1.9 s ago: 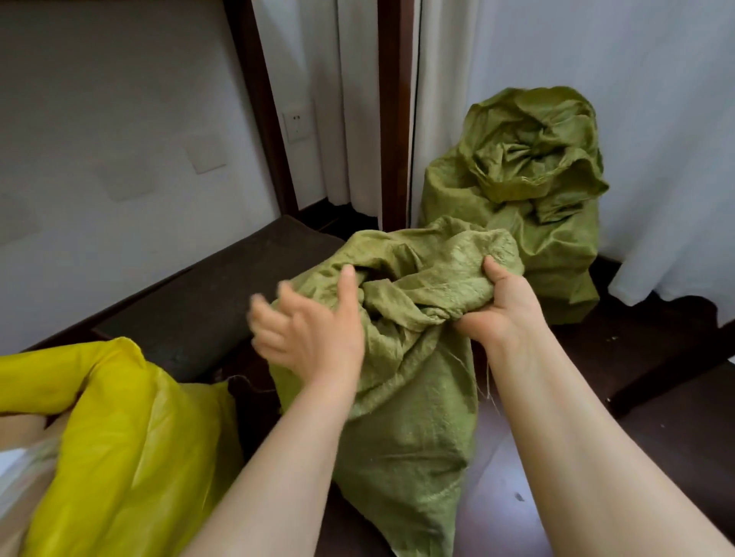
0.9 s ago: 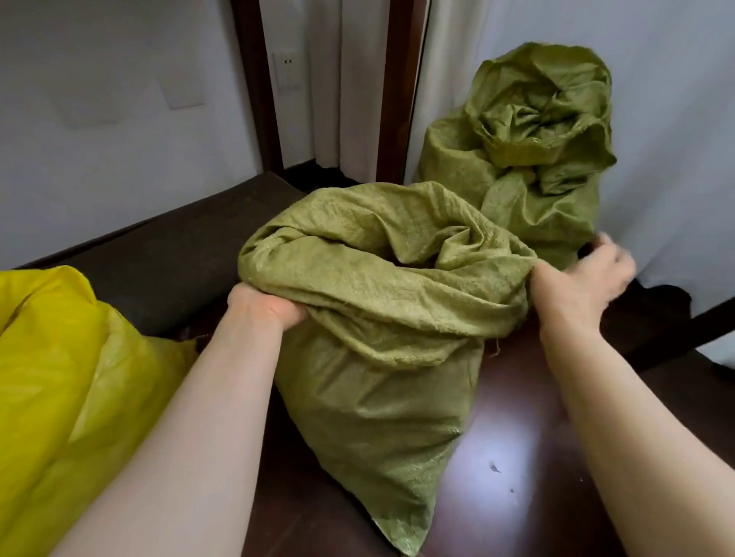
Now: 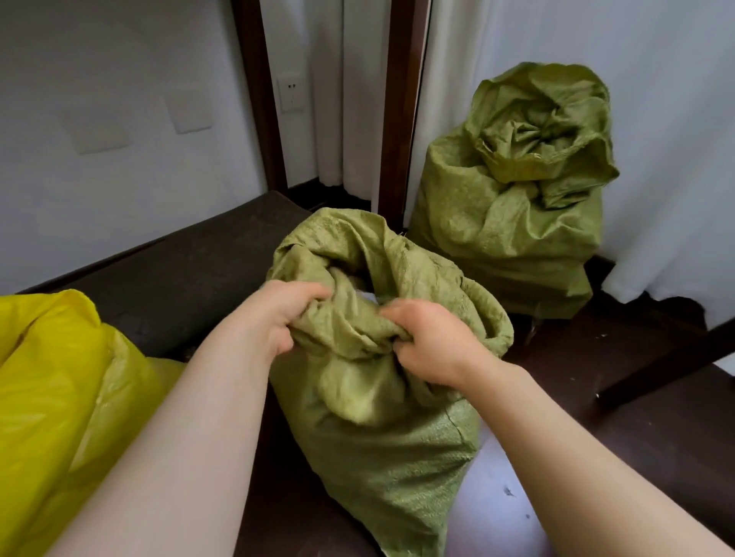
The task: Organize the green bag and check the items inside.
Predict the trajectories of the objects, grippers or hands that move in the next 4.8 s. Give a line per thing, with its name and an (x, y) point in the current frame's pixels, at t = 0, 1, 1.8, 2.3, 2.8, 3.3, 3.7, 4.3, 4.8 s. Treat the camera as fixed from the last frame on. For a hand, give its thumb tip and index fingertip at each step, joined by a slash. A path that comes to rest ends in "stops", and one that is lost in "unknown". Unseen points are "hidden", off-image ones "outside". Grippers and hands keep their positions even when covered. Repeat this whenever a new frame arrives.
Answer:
green woven sack: (385, 373) (395, 421) (397, 429) (393, 414) (404, 433) (403, 420) (409, 443) (412, 439) (381, 435)
left hand: (346, 285)/(333, 301) (276, 302)/(298, 324) (321, 259)/(322, 292) (240, 313)/(247, 318) (355, 301)/(353, 303) (286, 280)/(301, 283) (349, 292)/(346, 242) (295, 274)/(312, 278) (252, 282)/(279, 280)
right hand: (401, 340)/(360, 325) (379, 250)/(400, 269) (460, 350)/(464, 351) (475, 299)/(470, 295) (378, 286)/(440, 242) (476, 265)/(471, 227) (451, 285)/(446, 293) (500, 258)/(503, 238) (438, 297)/(426, 300)

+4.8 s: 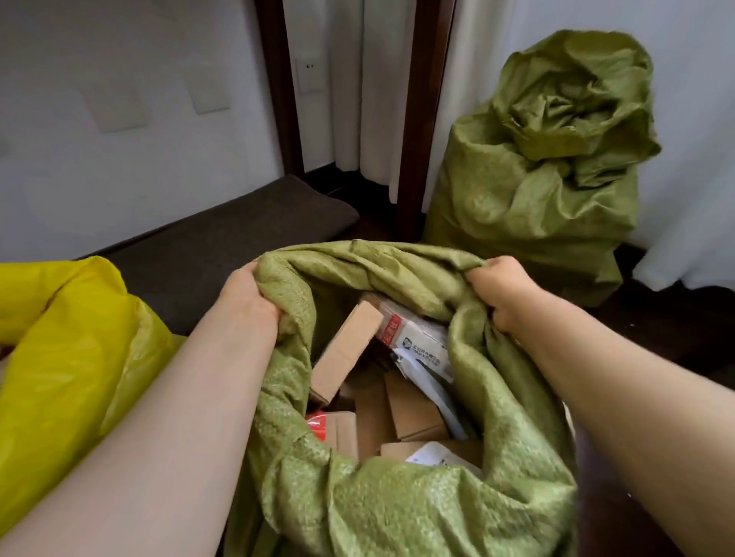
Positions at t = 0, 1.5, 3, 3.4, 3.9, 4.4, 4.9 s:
green woven sack: (408, 413) (355, 412) (339, 367) (352, 343) (340, 337) (325, 311) (293, 287)
left hand: (276, 254)/(304, 252) (437, 265)/(408, 274) (391, 275)/(395, 279) (344, 352)/(374, 358) (352, 456)/(372, 351) (341, 389)/(339, 307) (458, 325)/(467, 272)
right hand: (466, 275)/(453, 278) (479, 280)/(466, 296) (431, 287)/(450, 268) (454, 277)/(440, 301) (452, 359)/(452, 340) (406, 308)/(418, 299) (489, 290)/(476, 289)

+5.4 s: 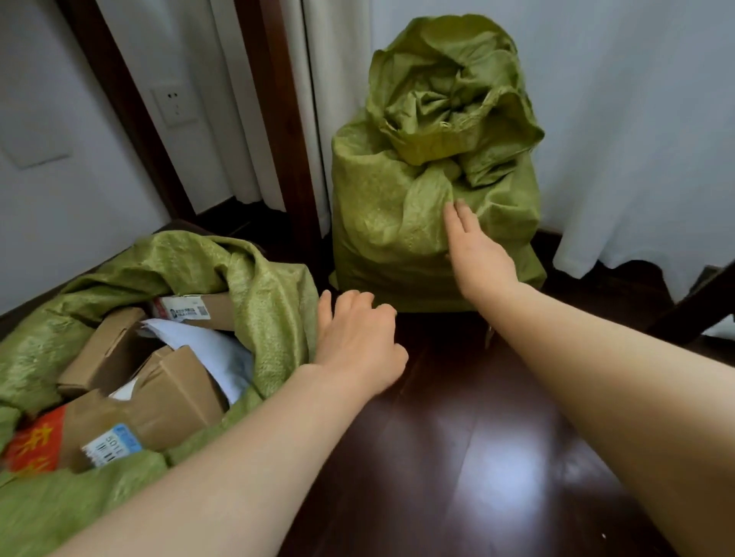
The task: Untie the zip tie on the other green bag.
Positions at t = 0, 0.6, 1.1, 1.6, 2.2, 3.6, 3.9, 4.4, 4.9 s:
green woven sack: (436, 178) (452, 210) (511, 344) (502, 331) (494, 344) (479, 358) (476, 361) (484, 374) (471, 382)
left hand: (398, 332)/(393, 299) (377, 292)/(354, 227) (426, 289)/(440, 258) (417, 270)/(362, 223) (695, 421)/(646, 379) (504, 303)/(468, 246) (505, 307)/(459, 246) (520, 311)/(470, 236) (473, 359)/(434, 271)
right hand: (468, 261)/(456, 200) (406, 312)/(399, 309) (433, 269)/(409, 297) (540, 271)/(567, 194) (551, 276)/(549, 273) (507, 324)/(505, 296) (531, 270)/(540, 233) (521, 352)/(490, 312) (507, 358)/(469, 323)

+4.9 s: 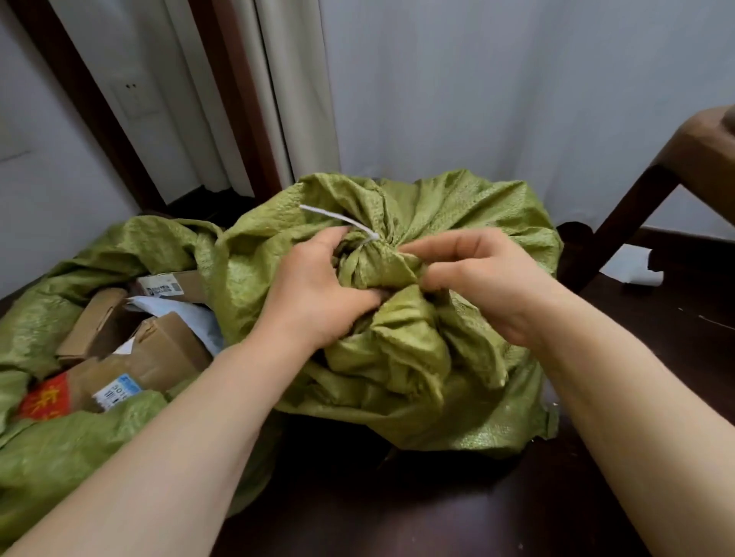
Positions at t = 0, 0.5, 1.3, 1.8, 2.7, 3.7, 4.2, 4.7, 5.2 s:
green woven sack: (396, 304) (394, 306) (385, 317) (386, 312) (389, 320) (394, 318) (395, 323) (401, 320) (393, 321)
white zip tie: (350, 223) (311, 272) (319, 306) (317, 334) (328, 303) (337, 315) (339, 316) (345, 320) (345, 308)
left hand: (398, 289)/(369, 228) (346, 298)/(340, 277) (319, 302)/(316, 296) (314, 327)/(317, 323) (329, 300)/(328, 282) (335, 308)/(332, 306) (340, 307)/(336, 296) (346, 309)/(343, 302) (339, 297)/(336, 293)
right hand: (422, 286)/(390, 260) (342, 308)/(339, 272) (319, 303)/(310, 292) (319, 321)/(311, 319) (329, 315)/(331, 294) (345, 328)/(333, 308) (358, 330)/(329, 276) (330, 351)/(336, 296) (319, 365)/(336, 269)

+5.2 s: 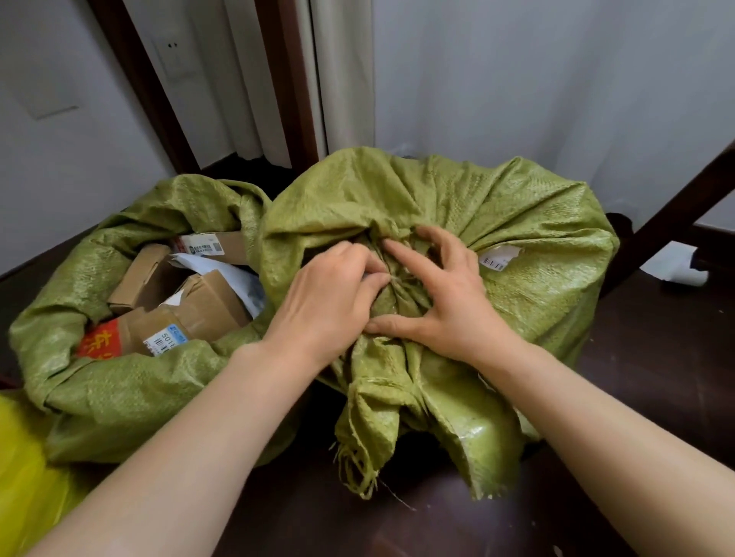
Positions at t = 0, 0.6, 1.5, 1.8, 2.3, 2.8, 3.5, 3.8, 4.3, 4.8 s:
white zip tie: (388, 277) (389, 249) (381, 280) (383, 280) (383, 276) (386, 269) (389, 263) (390, 254) (399, 250) (432, 238)
left hand: (386, 264)/(381, 262) (384, 244)/(383, 240) (389, 271)/(382, 269) (389, 275)/(387, 274) (394, 270)/(386, 262) (396, 258)/(391, 252) (399, 252)/(391, 249) (397, 246)/(390, 242) (394, 244)/(392, 241) (421, 299)/(399, 218)
right hand: (363, 329)/(381, 237) (380, 311)/(406, 225) (392, 279)/(385, 272) (394, 282)/(390, 274) (390, 270)/(391, 267) (396, 261)/(395, 257) (401, 258)/(400, 260) (401, 249)/(408, 252) (412, 248)/(411, 252) (432, 223)/(434, 232)

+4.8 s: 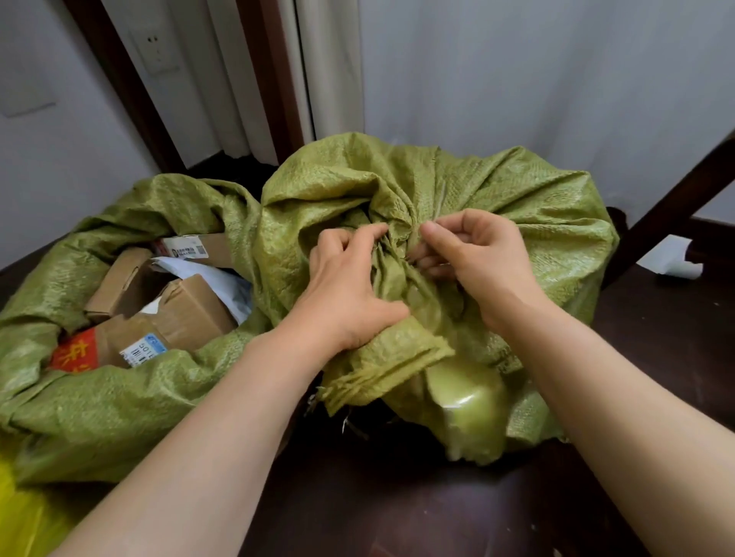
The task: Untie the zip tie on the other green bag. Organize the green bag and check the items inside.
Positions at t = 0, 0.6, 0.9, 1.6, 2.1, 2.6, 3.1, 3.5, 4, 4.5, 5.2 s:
green woven sack: (434, 287) (466, 282) (434, 164) (434, 164) (434, 164) (403, 243) (451, 256) (426, 48) (439, 129) (426, 195) (398, 226)
white zip tie: (423, 238) (536, 22) outside hidden hidden hidden hidden hidden hidden hidden hidden
left hand: (413, 301)/(389, 216) (398, 179)/(385, 142) outside outside outside (362, 134)/(342, 97) (305, 154)/(307, 153) outside outside/(240, 47) (214, 58)/(215, 109) outside/(337, 39)
right hand: (423, 221)/(425, 231) outside outside unknown

